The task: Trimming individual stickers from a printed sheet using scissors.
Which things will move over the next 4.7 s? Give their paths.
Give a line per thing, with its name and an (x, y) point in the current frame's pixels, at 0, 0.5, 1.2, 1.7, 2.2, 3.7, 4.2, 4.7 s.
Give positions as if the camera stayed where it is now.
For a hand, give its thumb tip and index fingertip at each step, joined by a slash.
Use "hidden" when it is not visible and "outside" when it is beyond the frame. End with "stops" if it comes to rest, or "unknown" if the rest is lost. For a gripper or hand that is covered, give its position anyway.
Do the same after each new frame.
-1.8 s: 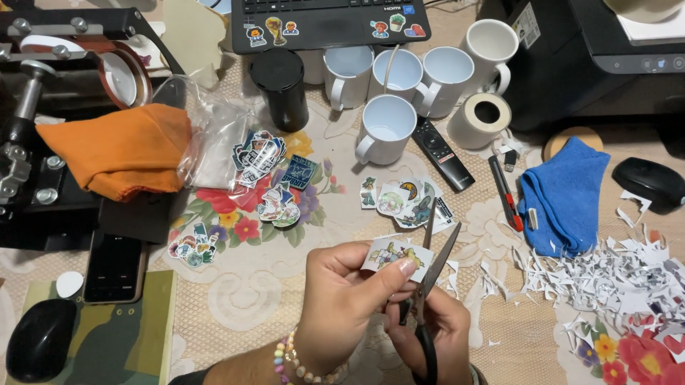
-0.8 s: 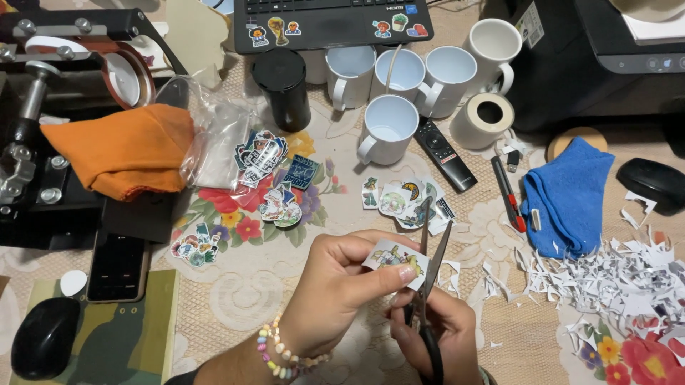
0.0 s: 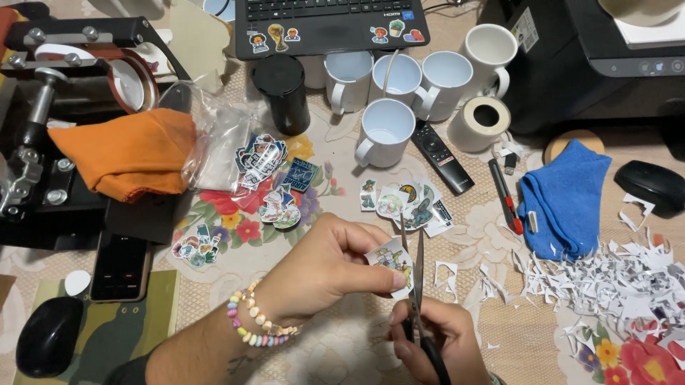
left hand: (409, 281)/(380, 290) (406, 283)/(380, 293) (405, 281)/(397, 287) (408, 277)/(390, 294) (401, 262)/(398, 263) (401, 269)/(392, 279) (396, 261)/(395, 265) (401, 266)/(398, 271)
right hand: (394, 341)/(394, 325) (393, 337)/(393, 323) (400, 328)/(399, 316) (401, 327)/(397, 318) (394, 330)/(395, 320) (394, 324)/(393, 311) stops

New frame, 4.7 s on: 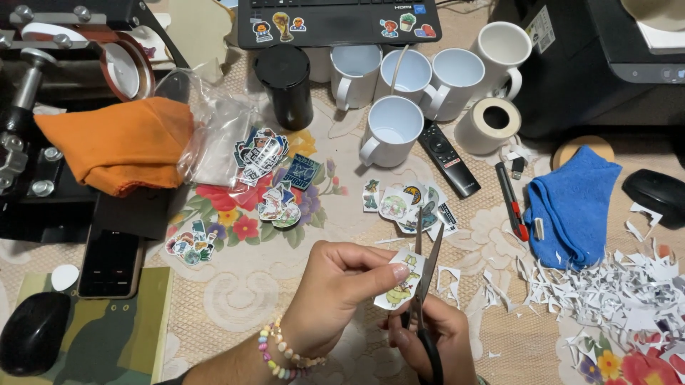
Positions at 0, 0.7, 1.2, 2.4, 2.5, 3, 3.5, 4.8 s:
yellow-green cartoon sticker on white paper: (400, 280) (391, 279) (386, 280) (404, 281) (404, 280) (385, 281) (384, 283) (396, 291)
left hand: (407, 272)/(403, 277) (402, 276)/(397, 266) (401, 275)/(395, 269) (408, 269)/(402, 275) (409, 269)/(403, 275) (404, 271)/(391, 276) (401, 276)/(390, 276) (403, 289)/(393, 286)

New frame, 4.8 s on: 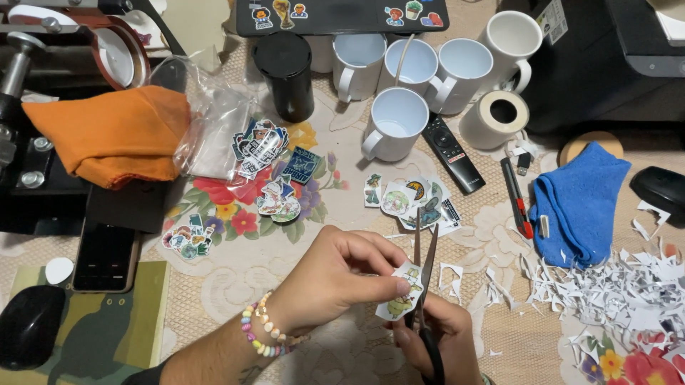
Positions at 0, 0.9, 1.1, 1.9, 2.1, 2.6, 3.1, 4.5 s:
yellow-green cartoon sticker on white paper: (401, 291) (394, 271) (391, 265) (402, 260) (402, 256) (394, 251) (397, 257) (407, 268)
left hand: (408, 288)/(399, 285) (398, 262)/(392, 263) (394, 255)/(392, 253) (410, 270)/(352, 283) (412, 267)/(401, 282) (401, 254)/(391, 266) (405, 263)/(395, 269) (415, 275)/(395, 294)
right hand: (395, 326)/(395, 326) (397, 326)/(400, 319) (394, 327)/(397, 321) (400, 315)/(402, 315) (400, 313)/(404, 317) (394, 326)/(393, 318) (389, 327)/(390, 317) (398, 329)/(394, 313)

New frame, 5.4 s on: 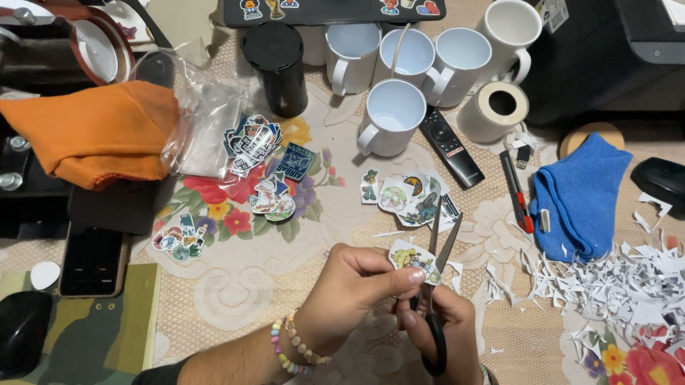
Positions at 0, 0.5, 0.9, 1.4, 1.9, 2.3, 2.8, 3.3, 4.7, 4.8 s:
black-handled scissors: (428, 287) (424, 289) (417, 291) (411, 295) (413, 294) (413, 292) (420, 292) (415, 293) (420, 290) (420, 290)
yellow-green cartoon sticker on white paper: (413, 264) (409, 257) (404, 255) (399, 257) (405, 262) (407, 260) (412, 263) (402, 259) (406, 267) (406, 265)
left hand: (424, 276)/(404, 304) (416, 265)/(386, 290) (404, 252)/(403, 259) (400, 254)/(396, 255) (405, 260)/(403, 258) (406, 259)/(403, 262) (412, 264)/(411, 266) (402, 251)/(400, 255) (409, 262)/(405, 260) (407, 260)/(406, 258)
right hand: (401, 310)/(405, 314) (401, 309)/(402, 303) (395, 311)/(398, 310) (391, 325)/(390, 312) (394, 319)/(392, 313) (393, 311)/(393, 309) (394, 308)/(393, 310) (394, 310)/(395, 304) (397, 309)/(401, 304) (396, 308)/(402, 304)

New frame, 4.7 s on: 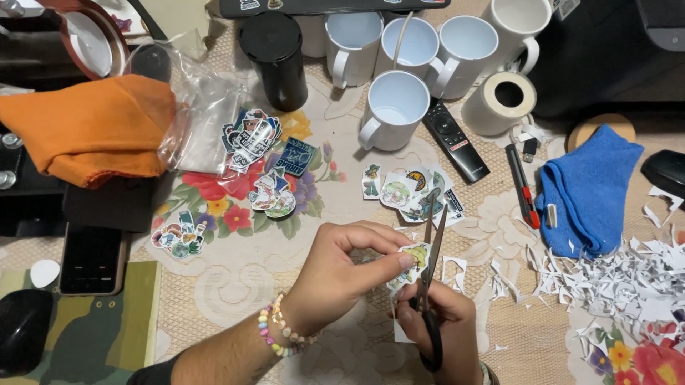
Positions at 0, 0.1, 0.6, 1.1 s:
left hand: (412, 259)/(408, 258) (410, 257)/(409, 255) (403, 248)/(401, 250) (407, 254)/(403, 259)

